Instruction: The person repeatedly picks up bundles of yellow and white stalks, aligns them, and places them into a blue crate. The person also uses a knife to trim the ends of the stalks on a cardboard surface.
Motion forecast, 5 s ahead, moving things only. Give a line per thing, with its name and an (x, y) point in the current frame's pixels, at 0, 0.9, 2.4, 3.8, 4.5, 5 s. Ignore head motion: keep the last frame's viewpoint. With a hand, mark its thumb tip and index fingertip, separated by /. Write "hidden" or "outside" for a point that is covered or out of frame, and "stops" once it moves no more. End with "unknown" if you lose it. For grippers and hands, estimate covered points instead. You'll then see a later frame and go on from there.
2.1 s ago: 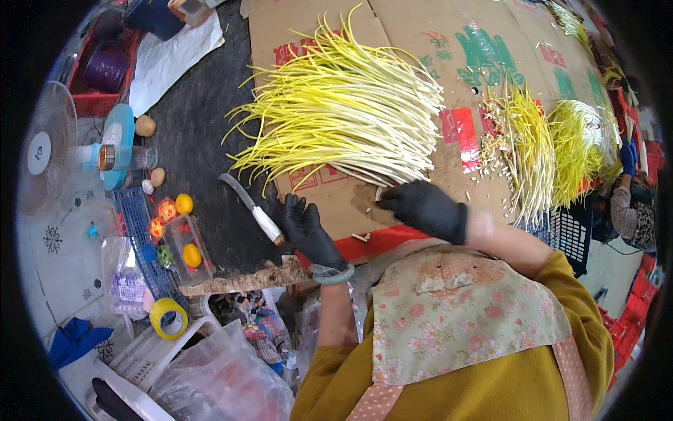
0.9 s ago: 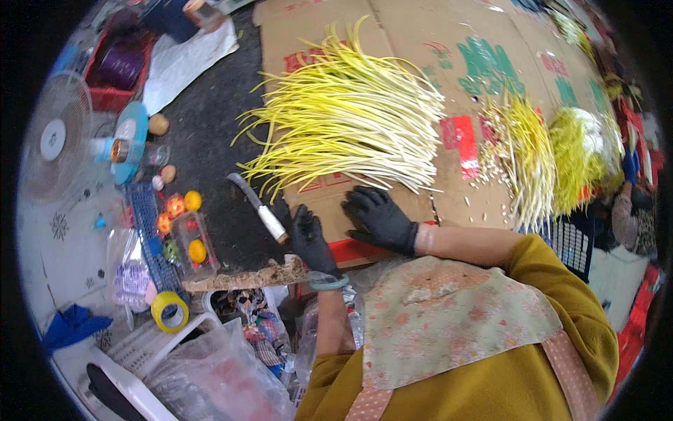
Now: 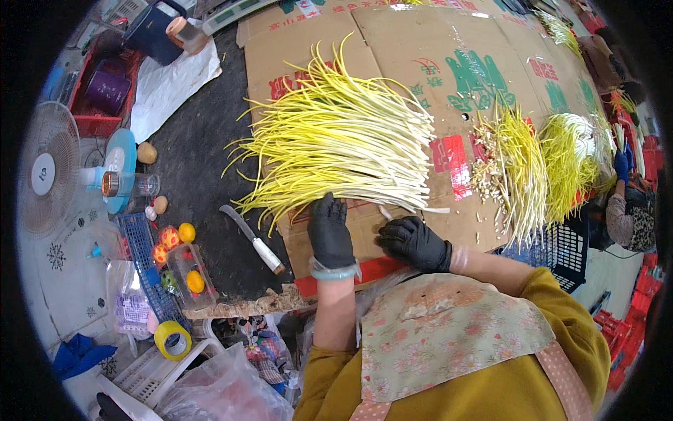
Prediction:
bunch of yellow and white stalks: (336, 145) (338, 167) (327, 167) (329, 177) stops
left hand: (318, 205)/(323, 192) (324, 234)/(319, 218) (318, 243)/(316, 227) (312, 241)/(317, 227) (330, 235)/(321, 224) (327, 237)/(318, 226)
right hand: (392, 250)/(381, 242) (439, 220)/(440, 215) (365, 211)/(355, 188) (383, 169)/(371, 136) (359, 219)/(354, 205) (374, 173)/(365, 150)

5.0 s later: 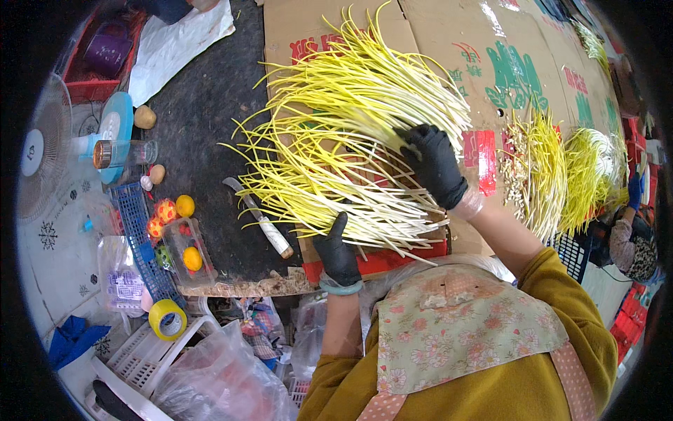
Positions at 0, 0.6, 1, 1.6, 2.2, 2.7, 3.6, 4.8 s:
bunch of yellow and white stalks: (352, 153) (351, 149) (352, 150) (345, 149) (349, 139) (348, 150) (354, 155) (349, 161)
left hand: (343, 217)/(332, 204) (346, 211)/(331, 200) (346, 212)/(329, 199) (345, 221)/(335, 204) (351, 212)/(335, 197) (356, 225)/(319, 219) (363, 223)/(322, 218) (351, 221)/(315, 221)
right hand: (402, 155)/(397, 129) (390, 188)/(387, 177) (400, 152)/(398, 139) (406, 178)/(398, 169) (386, 214)/(376, 190) (395, 159)/(379, 128) (421, 142)/(413, 122) (373, 213)/(362, 202)

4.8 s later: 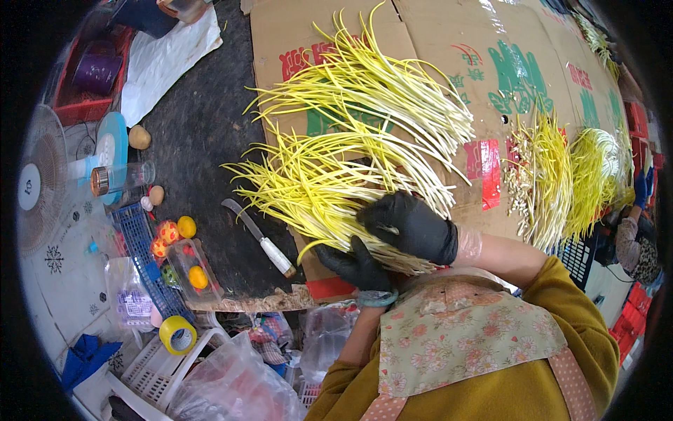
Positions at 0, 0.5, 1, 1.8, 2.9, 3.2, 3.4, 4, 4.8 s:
right hand: (373, 235)/(361, 224) (341, 170)/(337, 164) (415, 153)/(416, 147) (406, 117)/(402, 87) (399, 138)/(389, 115) (378, 191)/(363, 175) (400, 142)/(393, 128) (443, 101)/(435, 81) (405, 187)/(394, 165)

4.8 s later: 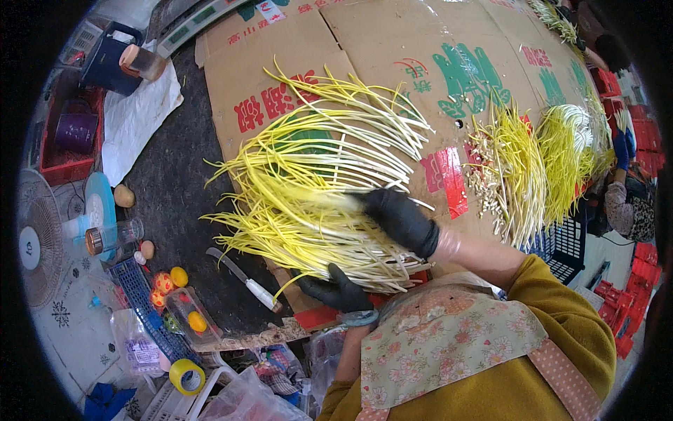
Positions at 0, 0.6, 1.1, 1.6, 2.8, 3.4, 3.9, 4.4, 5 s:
bunch of yellow and white stalks: (316, 205) (320, 196) (321, 191) (312, 178) stops
left hand: (328, 266)/(296, 267) (329, 268)/(299, 270) (328, 246)/(293, 242) (295, 287)/(277, 275) (362, 232)/(365, 221) (340, 233)/(345, 218) (350, 240)/(356, 229) (337, 244)/(324, 214) (312, 277)/(290, 264)
right hand: (367, 213)/(352, 196) (370, 290)/(352, 275) (429, 269)/(426, 264) (411, 272)/(405, 264) (391, 224)/(384, 215) (458, 221)/(462, 183) (401, 222)/(398, 218) (495, 207)/(503, 204) (428, 167)/(438, 119)

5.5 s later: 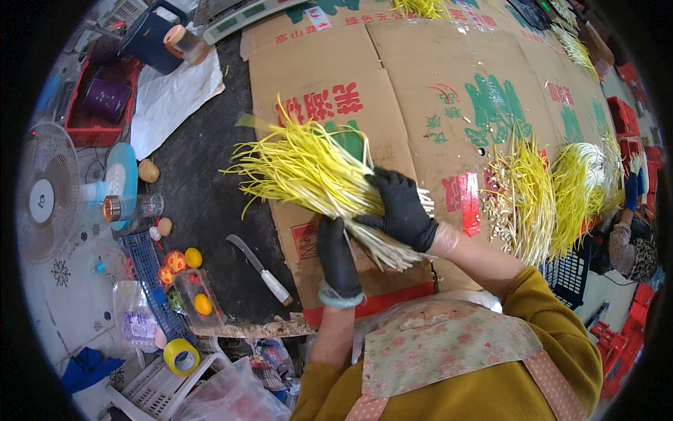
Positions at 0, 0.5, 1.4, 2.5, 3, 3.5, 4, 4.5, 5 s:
bunch of yellow and white stalks: (331, 184) (335, 173) (315, 189) (339, 166) (351, 168) (355, 170) (360, 163) stops
left hand: (334, 222)/(339, 210) (365, 196)/(357, 183) (392, 205)/(348, 188) (355, 216)/(325, 206) (323, 256)/(334, 235) (321, 265)/(335, 244) (333, 264)/(340, 245) (335, 260)/(345, 248) (337, 260)/(349, 247)
right hand: (361, 216)/(373, 171) (356, 223)/(369, 171) (384, 192)/(382, 180) (390, 153)/(393, 132) (383, 170)/(379, 145) (392, 172)/(387, 144) (335, 263)/(323, 238) (349, 228)/(334, 201) (368, 216)/(356, 199)

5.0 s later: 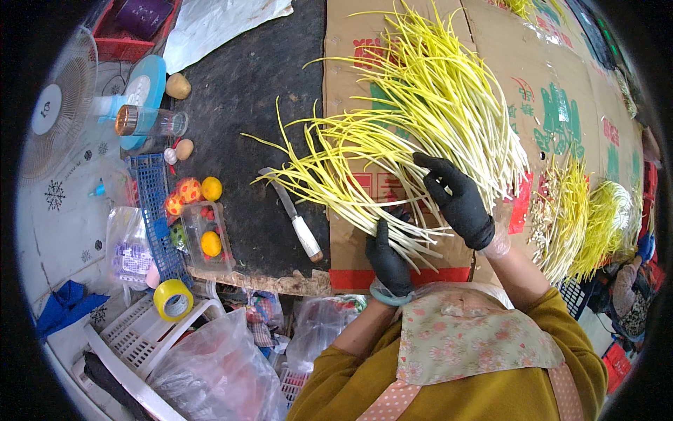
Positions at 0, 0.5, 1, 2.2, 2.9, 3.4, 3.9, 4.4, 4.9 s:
bunch of yellow and white stalks: (426, 128) (425, 135) (424, 135) (425, 126) (423, 131) (422, 134) (416, 130) (414, 132) (411, 137)
left hand: (379, 222)/(393, 212) (377, 228)/(389, 219) (377, 224)/(387, 214) (383, 214)/(385, 213) (367, 215)/(371, 203) (373, 209)/(375, 201) (375, 219)/(380, 204) stops
right hand: (427, 183)/(419, 161) (409, 215)/(398, 187) (390, 240)/(385, 213) (374, 187)/(373, 178) (540, 192)/(540, 180) (559, 210)/(574, 191) (396, 214)/(390, 191) (407, 222)/(400, 207) (410, 203)/(403, 176)

